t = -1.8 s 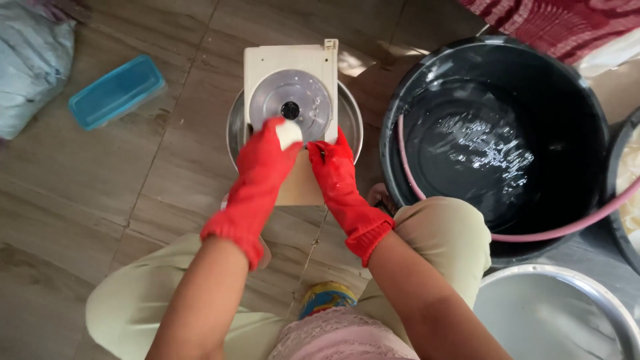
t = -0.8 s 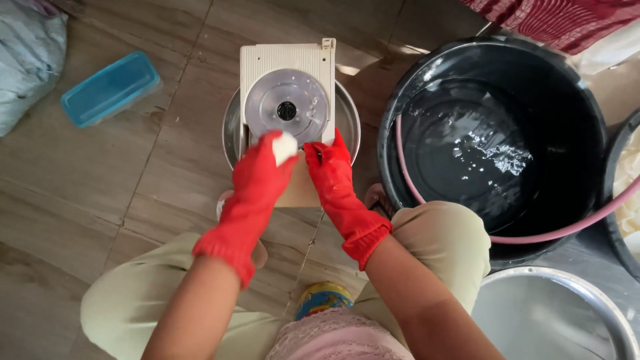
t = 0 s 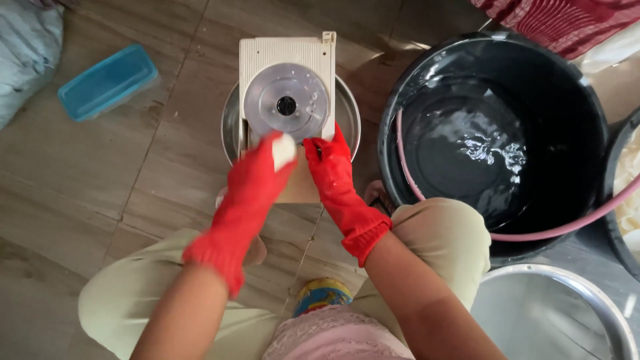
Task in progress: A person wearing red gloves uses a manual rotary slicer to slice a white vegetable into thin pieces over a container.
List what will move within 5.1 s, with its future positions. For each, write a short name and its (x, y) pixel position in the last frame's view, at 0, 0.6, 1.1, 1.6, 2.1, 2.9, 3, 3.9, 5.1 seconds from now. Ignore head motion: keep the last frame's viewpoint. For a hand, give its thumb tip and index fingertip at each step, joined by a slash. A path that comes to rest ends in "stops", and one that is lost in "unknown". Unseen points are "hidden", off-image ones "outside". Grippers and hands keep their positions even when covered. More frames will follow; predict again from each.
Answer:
peeled white vegetable: (283, 151) (282, 173) (283, 172) (281, 135) (281, 139) (278, 172) (279, 157) (283, 154) (280, 174)
left hand: (296, 160)/(281, 134) (295, 184)/(280, 158) (294, 183)/(281, 158) (291, 148)/(275, 114) (300, 138)/(282, 128) (303, 166)/(288, 165) (299, 147)/(290, 149) (301, 154)/(291, 142) (304, 170)/(291, 171)
right hand: (307, 146)/(308, 141) (306, 145)/(308, 140) (307, 145)/(309, 140) (307, 148)/(311, 141) (309, 136)/(329, 121) (307, 137)/(313, 136) (306, 138)/(313, 135) (308, 133)/(327, 117) (306, 133)/(318, 122)

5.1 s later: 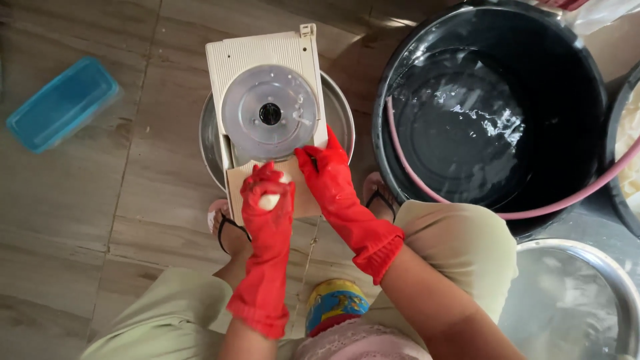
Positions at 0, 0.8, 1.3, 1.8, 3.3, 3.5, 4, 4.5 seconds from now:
peeled white vegetable: (271, 195) (263, 138) (274, 154) (269, 150) (251, 116) (262, 178) (263, 176) (260, 171)
left hand: (297, 186)/(282, 191) (290, 122)/(276, 130) (287, 168)/(271, 137) (289, 134)/(277, 116) (257, 89)/(257, 82) (269, 152)/(272, 146) (271, 151)/(274, 145) (268, 147)/(271, 142)
right hand: (293, 146)/(305, 131) (294, 146)/(314, 123) (295, 153)/(295, 146) (294, 138)/(312, 115) (292, 160)/(290, 151) stops

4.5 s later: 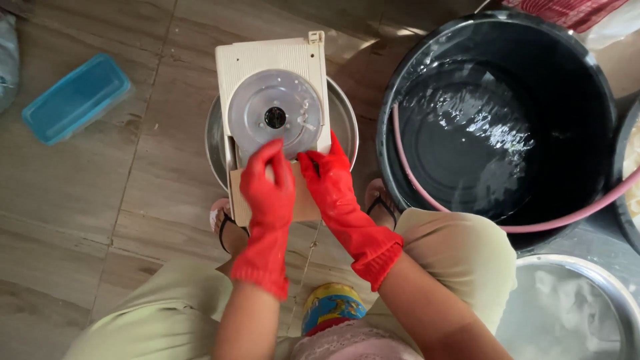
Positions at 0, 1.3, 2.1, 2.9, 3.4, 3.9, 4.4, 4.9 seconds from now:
peeled white vegetable: (270, 173) (264, 127) (272, 173) (269, 121) (267, 116) (265, 128) (267, 130) (270, 136)
left hand: (279, 150)/(282, 146) (272, 103)/(275, 100) (280, 151)/(284, 147) (275, 99)/(279, 96) (275, 94)/(278, 93) (276, 107)/(278, 107) (276, 109)/(280, 111) (279, 114)/(283, 116)
right hand: (301, 163)/(300, 155) (296, 155)/(321, 127) (294, 152)/(310, 133) (295, 154)/(318, 129) (294, 153)/(306, 136) (293, 151)/(317, 125) (294, 155)/(312, 133) (294, 155)/(316, 131)

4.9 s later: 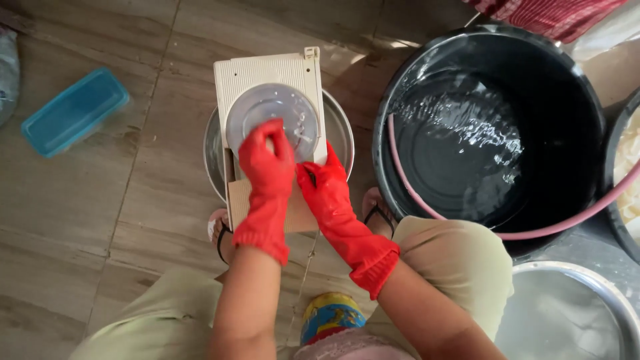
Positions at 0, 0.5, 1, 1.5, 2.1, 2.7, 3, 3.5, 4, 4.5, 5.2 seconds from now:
peeled white vegetable: (270, 146) (269, 148) (271, 154) (274, 161) (280, 144) (279, 174) (280, 159) (279, 152) (275, 146) (277, 135) (278, 180)
left hand: (279, 125)/(282, 127) (278, 128)/(282, 131) (281, 147)/(277, 129) (279, 171)/(259, 146) (285, 153)/(269, 124) (283, 186)/(264, 157) (284, 172)/(269, 143) (280, 163)/(264, 133) (275, 155)/(258, 126) (277, 144)/(260, 115) (279, 194)/(262, 167)
right hand: (294, 163)/(314, 140) (294, 163)/(315, 138) (300, 169)/(301, 164) (298, 152)/(323, 127) (298, 164)/(298, 158) (296, 168)/(298, 162) (293, 156)/(316, 129) (296, 167)/(296, 160) stops

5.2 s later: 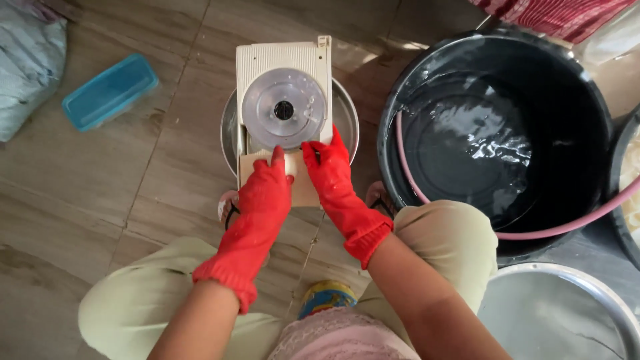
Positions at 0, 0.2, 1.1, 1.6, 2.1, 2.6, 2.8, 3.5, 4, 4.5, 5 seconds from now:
peeled white vegetable: (288, 165) (289, 138) (286, 168) (286, 168) (286, 168) (286, 166) (290, 136) (291, 143) (292, 139) (295, 139) (291, 132)
left hand: (288, 179)/(275, 152) (292, 148)/(277, 121) (288, 181)/(274, 153) (288, 180)/(275, 151) (287, 181)/(275, 151) (287, 180)/(274, 150) (291, 143)/(276, 114) (292, 155)/(280, 127) (293, 148)/(279, 115) (296, 148)/(283, 116) (293, 139)/(277, 109)
right hand: (305, 149)/(305, 145) (303, 152)/(304, 147) (304, 153)/(305, 148) (304, 151)/(304, 146) (304, 150)/(305, 146) (305, 151)/(307, 145) (303, 152)/(305, 146) (305, 140)/(329, 118) (304, 142)/(327, 119) (303, 142)/(324, 121) (303, 143)/(319, 123)

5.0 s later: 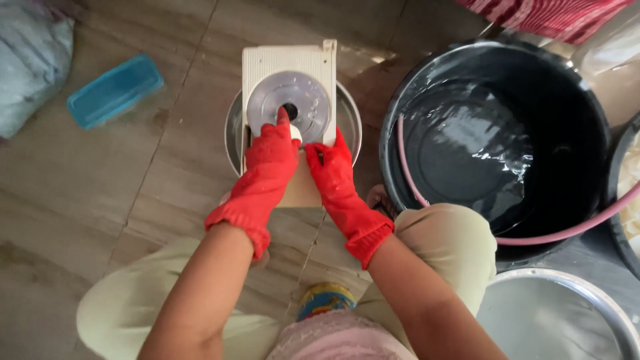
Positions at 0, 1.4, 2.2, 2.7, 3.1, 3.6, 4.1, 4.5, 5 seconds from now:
peeled white vegetable: (294, 134) (296, 137) (293, 164) (290, 156) hidden hidden hidden hidden hidden
left hand: (295, 141)/(280, 111) (299, 146)/(285, 112) (292, 175)/(279, 147) (290, 161)/(285, 136) (307, 155)/(296, 134) (315, 161)/(310, 143) (316, 162)/(315, 143) (309, 145)/(305, 123) (314, 160)/(310, 136)
right hand: (306, 145)/(322, 126) (308, 156)/(308, 149) (310, 151)/(312, 146) (311, 148)/(313, 144) (308, 144)/(319, 135) (311, 146)/(317, 140) (313, 144)/(327, 129) (312, 144)/(333, 123) (312, 147)/(333, 125)

